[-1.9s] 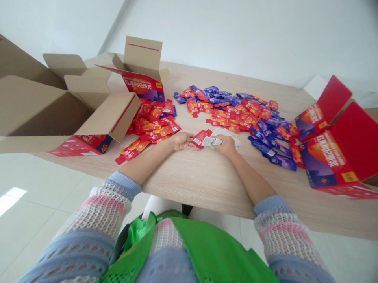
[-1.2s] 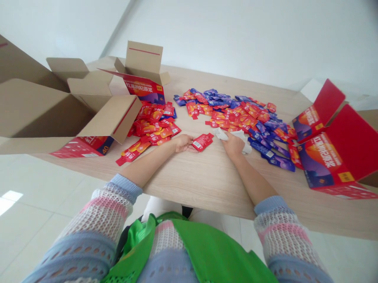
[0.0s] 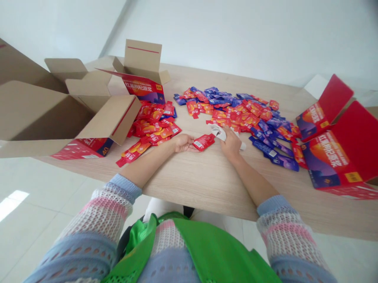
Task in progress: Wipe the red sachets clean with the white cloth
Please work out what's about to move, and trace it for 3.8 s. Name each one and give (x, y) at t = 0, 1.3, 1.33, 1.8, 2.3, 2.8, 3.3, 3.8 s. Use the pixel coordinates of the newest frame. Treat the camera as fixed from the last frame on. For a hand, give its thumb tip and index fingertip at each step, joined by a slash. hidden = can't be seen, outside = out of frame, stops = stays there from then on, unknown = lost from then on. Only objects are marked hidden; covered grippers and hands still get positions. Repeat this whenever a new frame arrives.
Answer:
white cloth: (223, 134) (210, 139) (210, 139) (210, 139) (219, 137) (228, 136) (212, 143) (218, 137)
red sachet: (203, 141) (196, 143) (195, 143) (198, 142) (201, 141) (203, 141) (202, 143) (200, 146)
right hand: (222, 138)/(222, 127) (210, 150)/(201, 149) (210, 150)/(201, 149) (209, 149)/(203, 146) (214, 144)/(210, 140) (224, 135)/(223, 131) (203, 153)/(198, 141) (211, 147)/(204, 139)

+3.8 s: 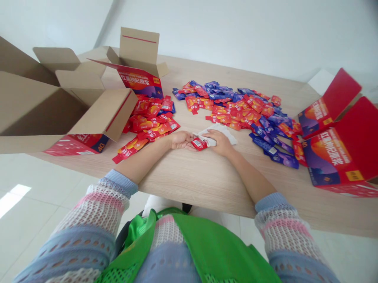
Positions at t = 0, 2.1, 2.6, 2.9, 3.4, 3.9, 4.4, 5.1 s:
white cloth: (217, 133) (208, 135) (230, 129) (213, 136) (212, 133) (224, 128) (208, 135) (215, 138)
right hand: (210, 144)/(203, 135) (206, 146)/(198, 140) (222, 139)/(216, 129) (208, 146)/(200, 136) (212, 143)/(202, 136) (218, 136)/(211, 129) (204, 145)/(196, 138) (208, 142)/(202, 136)

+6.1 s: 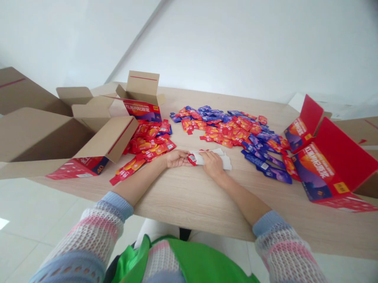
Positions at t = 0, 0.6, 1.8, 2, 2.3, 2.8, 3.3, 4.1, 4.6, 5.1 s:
white cloth: (213, 158) (219, 154) (220, 156) (219, 156) (210, 160) (222, 158) (204, 162) (227, 157) (232, 144) (213, 160)
red sachet: (193, 159) (196, 158) (196, 158) (196, 158) (197, 156) (198, 158) (201, 153) (197, 153) (196, 147) (195, 161)
left hand: (189, 157)/(196, 156) (190, 157)/(196, 155) (191, 158)/(197, 155) (190, 157)/(197, 155) (191, 154)/(197, 157) (191, 154)/(197, 156) (190, 155)/(197, 155) (193, 155)/(193, 153) (191, 153)/(191, 150) (200, 174)/(197, 167)
right hand: (205, 160)/(200, 154) (210, 157)/(205, 153) (208, 156)/(208, 153) (207, 156)/(207, 154) (199, 161)/(200, 160) (208, 154)/(210, 152) (194, 162)/(194, 162) (213, 152)/(215, 147) (227, 146)/(230, 143) (203, 158)/(200, 154)

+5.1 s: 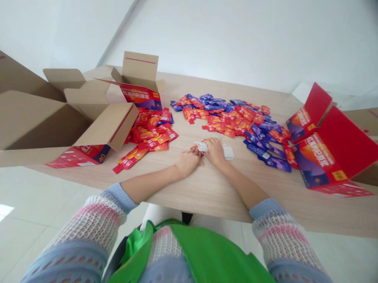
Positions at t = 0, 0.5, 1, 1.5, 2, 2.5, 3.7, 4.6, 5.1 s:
white cloth: (216, 149) (224, 144) (216, 148) (225, 145) (209, 148) (222, 142) (222, 144) stops
right hand: (205, 148)/(202, 144) (213, 142)/(214, 138) (204, 148)/(203, 144) (212, 140)/(213, 137) (200, 151)/(197, 149) (211, 142)/(209, 139) (210, 143)/(208, 140) (207, 145)/(207, 141) (206, 148)/(206, 140)

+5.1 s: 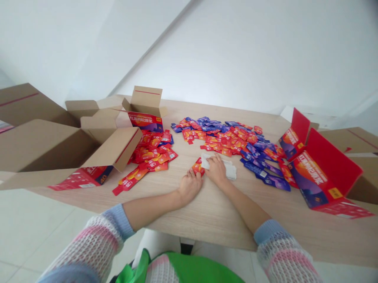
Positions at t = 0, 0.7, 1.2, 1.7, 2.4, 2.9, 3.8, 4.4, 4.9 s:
white cloth: (219, 165) (206, 166) (208, 162) (212, 163) (206, 165) (213, 160) (209, 164) (216, 160) (216, 159)
red sachet: (199, 167) (193, 169) (195, 171) (196, 170) (196, 169) (197, 169) (195, 167) (194, 162) (194, 157)
left hand: (199, 180)/(195, 174) (195, 185)/(194, 185) (196, 184)/(195, 177) (196, 184)/(196, 175) (196, 185)/(195, 182) (196, 183)/(196, 174) (196, 185)/(195, 182) (189, 162)/(186, 166) (198, 164)/(188, 154)
right hand: (205, 168)/(205, 159) (200, 175)/(195, 172) (201, 172)/(194, 166) (205, 172)/(198, 160) (203, 176)/(192, 171) (206, 169)/(200, 157) (204, 172)/(205, 173) (208, 167)/(203, 161) (209, 168)/(203, 160)

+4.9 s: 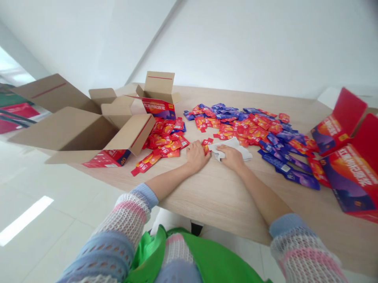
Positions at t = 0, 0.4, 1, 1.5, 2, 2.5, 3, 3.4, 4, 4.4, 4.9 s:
white cloth: (230, 149) (230, 150) (229, 149) (229, 149) (230, 149) (229, 147) (228, 149) (230, 150) (236, 149) (235, 150) (215, 156)
red sachet: (206, 145) (201, 143) (163, 132) (163, 131) hidden hidden hidden hidden hidden hidden hidden
red sachet: (201, 123) (201, 123) (201, 123) (201, 123) (201, 123) (201, 123) (200, 125) (206, 130) (217, 154) (223, 159) hidden
left hand: (210, 152)/(199, 142) (204, 150)/(198, 145) (163, 131)/(162, 129) (163, 133)/(163, 133) (195, 140)/(194, 140) (204, 125)/(196, 121) (201, 130)/(196, 126) (205, 133)/(200, 125) (213, 148)/(220, 139) (221, 166)/(220, 148) (195, 161)/(209, 151)
right hand: (221, 157)/(216, 149) (223, 158)/(216, 149) (223, 158)/(216, 149) (222, 157)/(216, 149) (220, 157)/(216, 149) (221, 157)/(215, 149) (222, 157)/(216, 149) (224, 155)/(220, 148) (234, 148)/(234, 144) (226, 152)/(224, 144) (213, 170)/(201, 162)

